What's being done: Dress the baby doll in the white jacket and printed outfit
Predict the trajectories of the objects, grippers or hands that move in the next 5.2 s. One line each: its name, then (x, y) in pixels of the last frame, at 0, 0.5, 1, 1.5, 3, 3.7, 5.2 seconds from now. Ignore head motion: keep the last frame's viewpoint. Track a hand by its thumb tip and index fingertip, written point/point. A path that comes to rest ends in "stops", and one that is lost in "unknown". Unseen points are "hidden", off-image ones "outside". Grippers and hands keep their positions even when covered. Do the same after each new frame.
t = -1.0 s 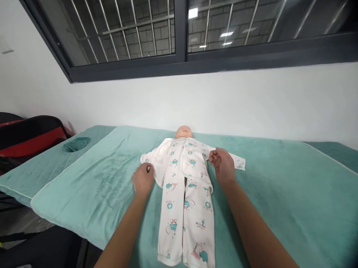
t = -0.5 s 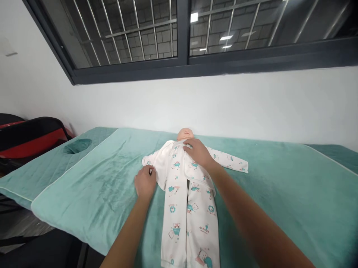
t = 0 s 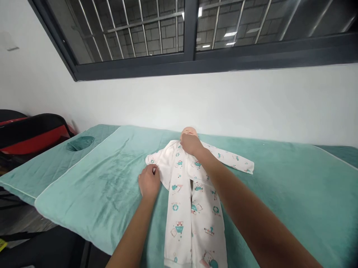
left hand: (156, 169)/(157, 169) (164, 169)/(168, 168) (188, 185)/(197, 186) (182, 145)/(186, 145) (191, 140)/(192, 140) (192, 139)/(192, 137) (187, 141)/(193, 141)
right hand: (181, 145)/(182, 144) (183, 145)/(172, 137) (194, 142)/(188, 142) (201, 138)/(201, 140) (195, 142)/(192, 142) (192, 143)/(190, 144) (192, 145)/(194, 142)

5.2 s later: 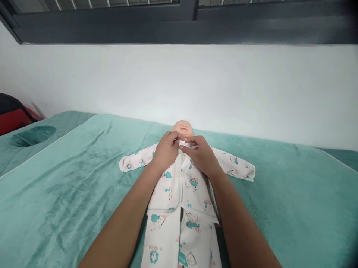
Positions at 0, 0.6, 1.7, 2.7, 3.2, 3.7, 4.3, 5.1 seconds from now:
left hand: (176, 141)/(184, 141) (179, 149)/(180, 154) (182, 156)/(183, 156) (186, 158)/(180, 157) (180, 162)/(179, 158) (176, 162)/(179, 161) (178, 156)/(180, 154) (176, 169)/(178, 170)
right hand: (183, 147)/(186, 142) (186, 162)/(195, 166) (187, 161)/(185, 158) (181, 166)/(176, 155) (187, 159)/(185, 154) (183, 160)/(185, 157) (183, 159)/(185, 157) (183, 186)/(193, 192)

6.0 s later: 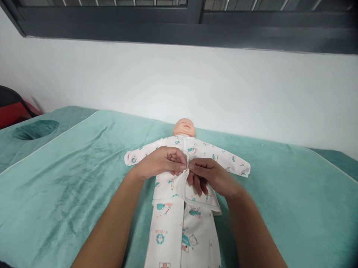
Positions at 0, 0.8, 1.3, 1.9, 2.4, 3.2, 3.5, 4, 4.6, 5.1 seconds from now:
left hand: (187, 168)/(185, 168) (187, 168)/(182, 165) (186, 164)/(183, 161) (184, 163)/(183, 160) (185, 158)/(184, 157) (186, 159)/(185, 165) (187, 156)/(170, 163) (162, 184)/(155, 189) (144, 205)/(145, 211) (131, 157)/(125, 154)
right hand: (189, 164)/(191, 181) (182, 173)/(187, 173) (187, 168)/(188, 170) (186, 167)/(188, 174) (184, 171)/(186, 172) (193, 204)/(198, 214) (169, 229)/(189, 230) (204, 182)/(212, 200) (212, 220)/(214, 226) (250, 169)/(253, 172)

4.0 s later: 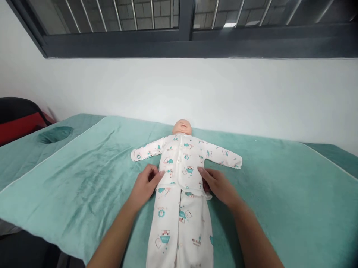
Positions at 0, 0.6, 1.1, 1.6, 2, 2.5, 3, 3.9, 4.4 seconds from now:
left hand: (163, 172)/(157, 178) (148, 188)/(149, 194) (136, 153)/(131, 152) (133, 153)/(136, 145) (126, 153)/(129, 146) (131, 147)/(130, 154) (126, 147)/(125, 151) (157, 187)/(157, 176) (172, 185)/(178, 183)
right hand: (198, 169)/(205, 185) (203, 197)/(206, 204) (240, 161)/(244, 163) (238, 154)/(239, 156) (237, 153)/(238, 154) (222, 161)/(219, 151) (224, 155)/(222, 149) (207, 196)/(213, 202) (219, 195)/(223, 203)

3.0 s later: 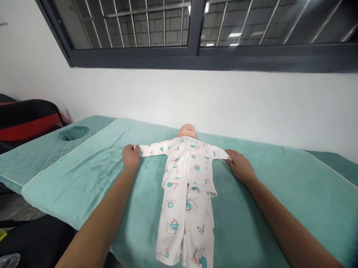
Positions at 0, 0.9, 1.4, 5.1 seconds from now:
left hand: (137, 147)/(136, 150) (166, 181)/(167, 171) (180, 179)/(185, 178) (178, 168)/(174, 158)
right hand: (227, 158)/(224, 152) (210, 193)/(216, 198) (221, 191)/(224, 199) unknown

